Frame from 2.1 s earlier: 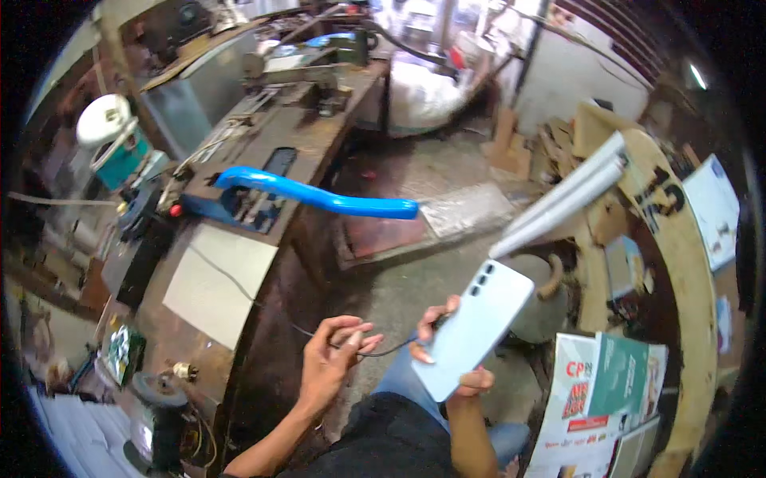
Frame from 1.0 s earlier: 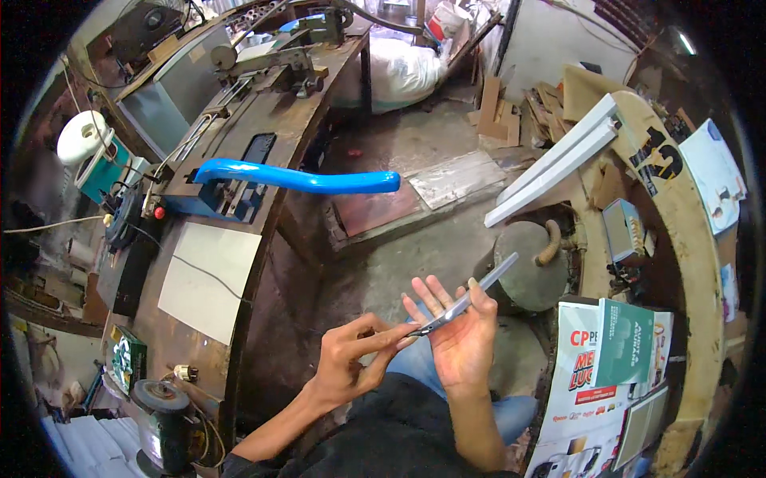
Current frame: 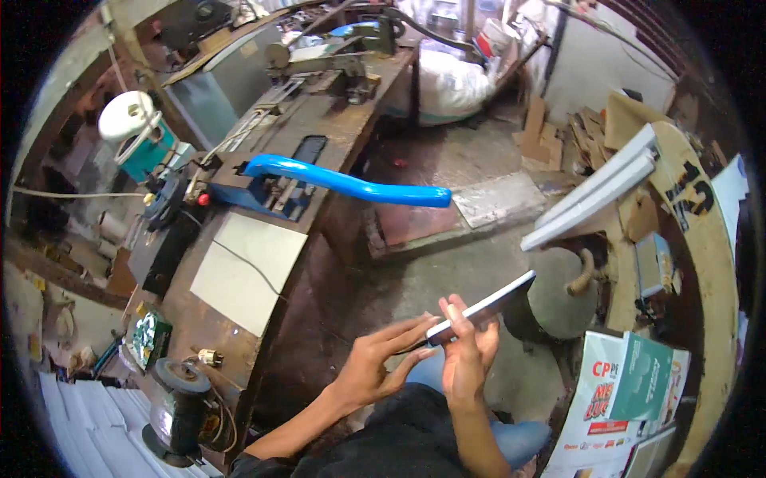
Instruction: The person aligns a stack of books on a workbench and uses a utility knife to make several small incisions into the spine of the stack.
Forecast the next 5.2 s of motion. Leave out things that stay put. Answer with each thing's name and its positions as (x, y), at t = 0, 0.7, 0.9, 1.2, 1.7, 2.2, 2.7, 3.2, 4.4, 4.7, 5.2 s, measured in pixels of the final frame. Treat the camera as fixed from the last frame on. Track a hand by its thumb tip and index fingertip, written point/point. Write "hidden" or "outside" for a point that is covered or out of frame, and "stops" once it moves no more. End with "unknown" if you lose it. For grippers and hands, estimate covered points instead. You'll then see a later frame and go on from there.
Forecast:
light blue smartphone: (481, 308) (229, 166) (240, 168) (245, 170) (234, 166) hidden hidden hidden hidden hidden hidden
black charging cable: (275, 290) (267, 297) (270, 287) (273, 282) (259, 286) hidden hidden hidden hidden hidden hidden
stack of green and white sewn books: hidden hidden hidden hidden hidden outside outside outside outside outside (551, 467)
left hand: (425, 347)/(436, 322) (205, 197)/(213, 193) (215, 189)/(222, 190) (225, 187)/(228, 191) (236, 205)/(232, 191) (589, 388)/(604, 341) unknown
right hand: (456, 313)/(479, 298) (417, 375)/(424, 363) (438, 385)/(444, 377) (460, 393)/(463, 387) (464, 406)/(467, 398) (487, 440)/(490, 434) (481, 468)/(484, 462) outside outside outside outside

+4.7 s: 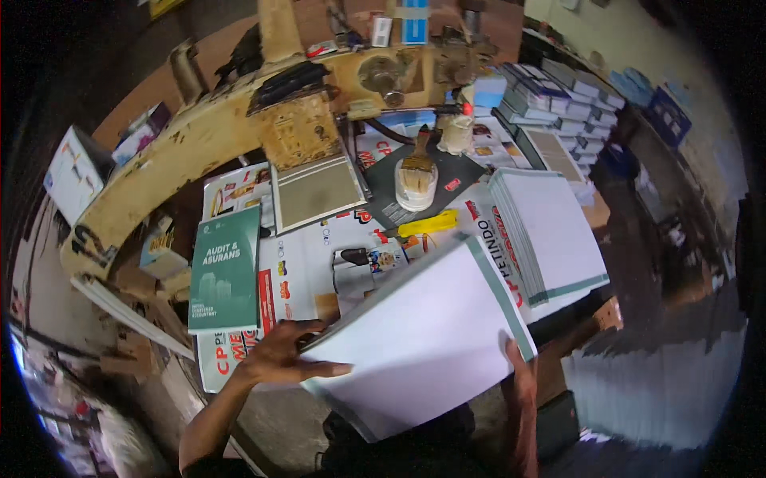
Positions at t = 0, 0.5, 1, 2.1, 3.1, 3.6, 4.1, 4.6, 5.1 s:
stack of green and white sewn books: (416, 338) (346, 333) (372, 305) (309, 361) (431, 304) (411, 271) (387, 298) (367, 305) (349, 306)
left hand: (346, 373)/(330, 342) (262, 355)/(237, 296) (290, 321)/(266, 308) (267, 345)/(226, 272) (331, 332)/(297, 307) (338, 330)/(294, 288) (309, 345)/(304, 331) (290, 342)/(268, 321) (277, 354)/(249, 262)
right hand: (504, 346)/(505, 334) (443, 328)/(452, 277) (411, 318)/(434, 267) (414, 362)/(417, 302) (414, 334)/(430, 304) (397, 341)/(422, 301) (420, 338)/(443, 306) (413, 347)/(430, 291) (395, 348)/(414, 308)

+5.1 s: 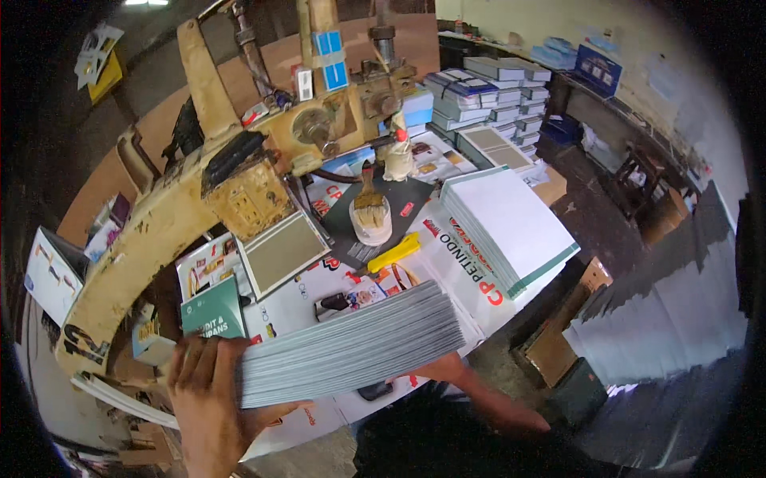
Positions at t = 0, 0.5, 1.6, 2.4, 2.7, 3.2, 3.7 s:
stack of green and white sewn books: (341, 350) (348, 361) (358, 371) (350, 366) (353, 370) (363, 385) (366, 396)
left hand: (287, 414)/(237, 339) (284, 407)/(256, 388) (325, 434)/(305, 418) (277, 432)/(216, 407) (282, 438)/(238, 423) (290, 449)/(247, 440) (294, 458)/(252, 449)
right hand: (395, 376)/(401, 334) (387, 320)/(389, 293) (455, 389)/(433, 370) (423, 366)/(430, 285) (417, 363)/(432, 283) (428, 374)/(432, 329) (443, 384)/(443, 346)

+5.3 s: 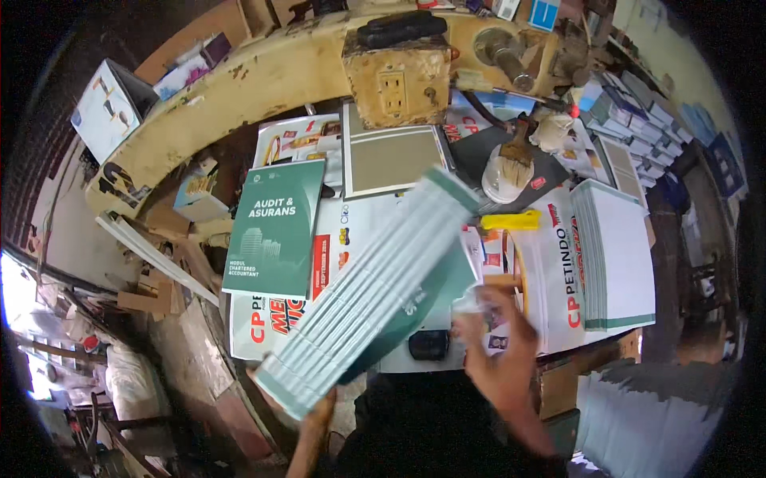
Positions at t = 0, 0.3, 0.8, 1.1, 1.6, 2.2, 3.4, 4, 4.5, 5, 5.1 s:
stack of green and white sewn books: (373, 293) (381, 302) (452, 310) (432, 351) (430, 319) (441, 307) (441, 308) (438, 310) (441, 327) (450, 333) (449, 334)
yellow utility knife: (510, 221) (510, 221) (510, 221) (510, 221) (510, 221) (510, 221) (510, 221) (510, 221) (524, 249) (583, 375) (574, 379)
left hand: (325, 352)/(281, 343) (377, 398)/(354, 382) (418, 390)/(375, 345) (393, 363)/(391, 299) (360, 350)/(317, 293) (352, 338)/(307, 288) (392, 358)/(369, 278) (402, 361)/(386, 279) (414, 362)/(403, 295) (413, 356)/(409, 289) (413, 357)/(410, 292)
right hand: (454, 330)/(485, 289) (360, 337)/(407, 282) (460, 353)/(491, 267) (493, 424)/(465, 338) (528, 349)/(520, 273) (513, 340)/(557, 283) outside (597, 253)/(597, 234) (530, 271)/(530, 246) (565, 395)/(577, 352) (563, 398)/(570, 358)

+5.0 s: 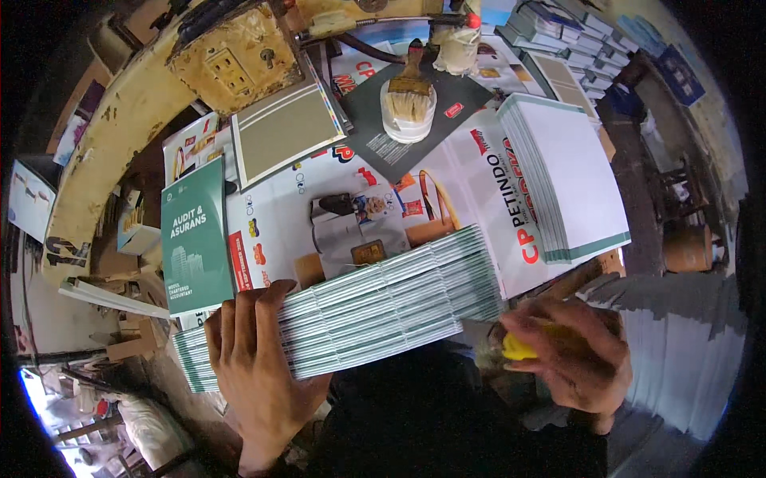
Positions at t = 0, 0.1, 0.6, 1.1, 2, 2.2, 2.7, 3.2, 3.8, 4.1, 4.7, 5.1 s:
stack of green and white sewn books: (351, 317) (350, 319) (350, 320) (345, 325) (347, 328) (345, 327) (344, 327) (345, 326) (337, 329) (324, 341) (353, 338) (356, 336)
yellow utility knife: (527, 345) (515, 352) (491, 350) (487, 352) (486, 340) (486, 340) (480, 341) (483, 337) (497, 309) (517, 267) (446, 366) (407, 394)
left hand: (324, 348)/(282, 285) (324, 349)/(282, 287) (323, 352)/(281, 289) (321, 349)/(278, 295) (322, 354)/(282, 296) (321, 353)/(281, 299) (325, 350)/(280, 299) (325, 352)/(279, 298) (319, 366)/(276, 297) (257, 389)/(199, 341) (277, 375)/(219, 352) (269, 369)/(218, 351)
right hand: (515, 364)/(514, 315) (513, 367)/(505, 325) (502, 362)/(481, 329) (504, 360)/(485, 330) (510, 350)/(491, 310) (506, 349)/(485, 314) (505, 348)/(480, 315) (509, 343)/(488, 312) (471, 338)/(503, 221) (476, 317)/(482, 231) (450, 379)/(436, 315) (422, 412)/(389, 372)

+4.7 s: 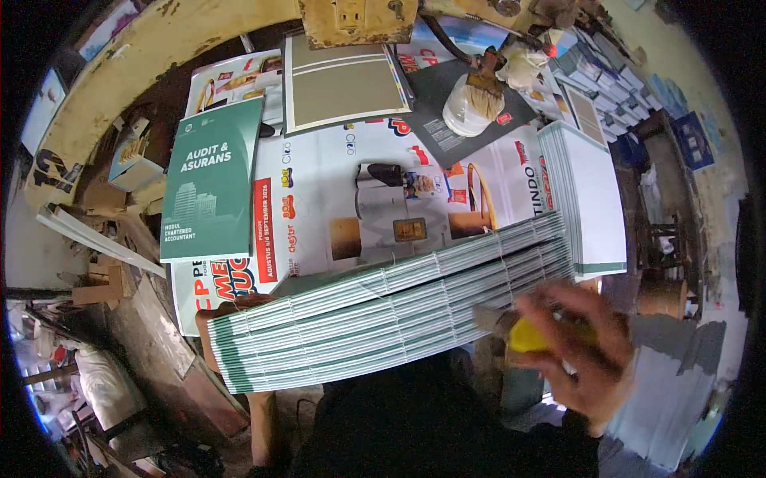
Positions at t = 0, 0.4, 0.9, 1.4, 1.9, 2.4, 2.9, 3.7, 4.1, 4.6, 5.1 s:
stack of green and white sewn books: (397, 311) (399, 309) (398, 309) (401, 308) (400, 312) (402, 312) (403, 309) (387, 316) stops
yellow utility knife: (535, 333) (493, 362) (490, 362) (486, 359) (485, 346) (483, 343) (444, 364) (373, 395) (368, 396) (382, 393) (379, 377)
left hand: (303, 342)/(231, 307) (294, 334)/(230, 306) (286, 325)/(230, 303) (281, 323)/(235, 305) (274, 320)/(236, 308) (266, 311)/(239, 305) (271, 306)/(251, 304) (273, 314)/(260, 315) (266, 316)/(257, 313) (273, 309)/(262, 304) (275, 314)/(261, 316)
right hand: (519, 352)/(532, 287) (487, 385)/(485, 337) (492, 383)/(485, 337) (487, 381)/(483, 335) (487, 367)/(483, 319) (482, 363)/(481, 317) (516, 351)/(515, 308) (391, 403)/(367, 364) (389, 410)/(365, 369) (406, 402)/(376, 365) (402, 397)/(366, 350)

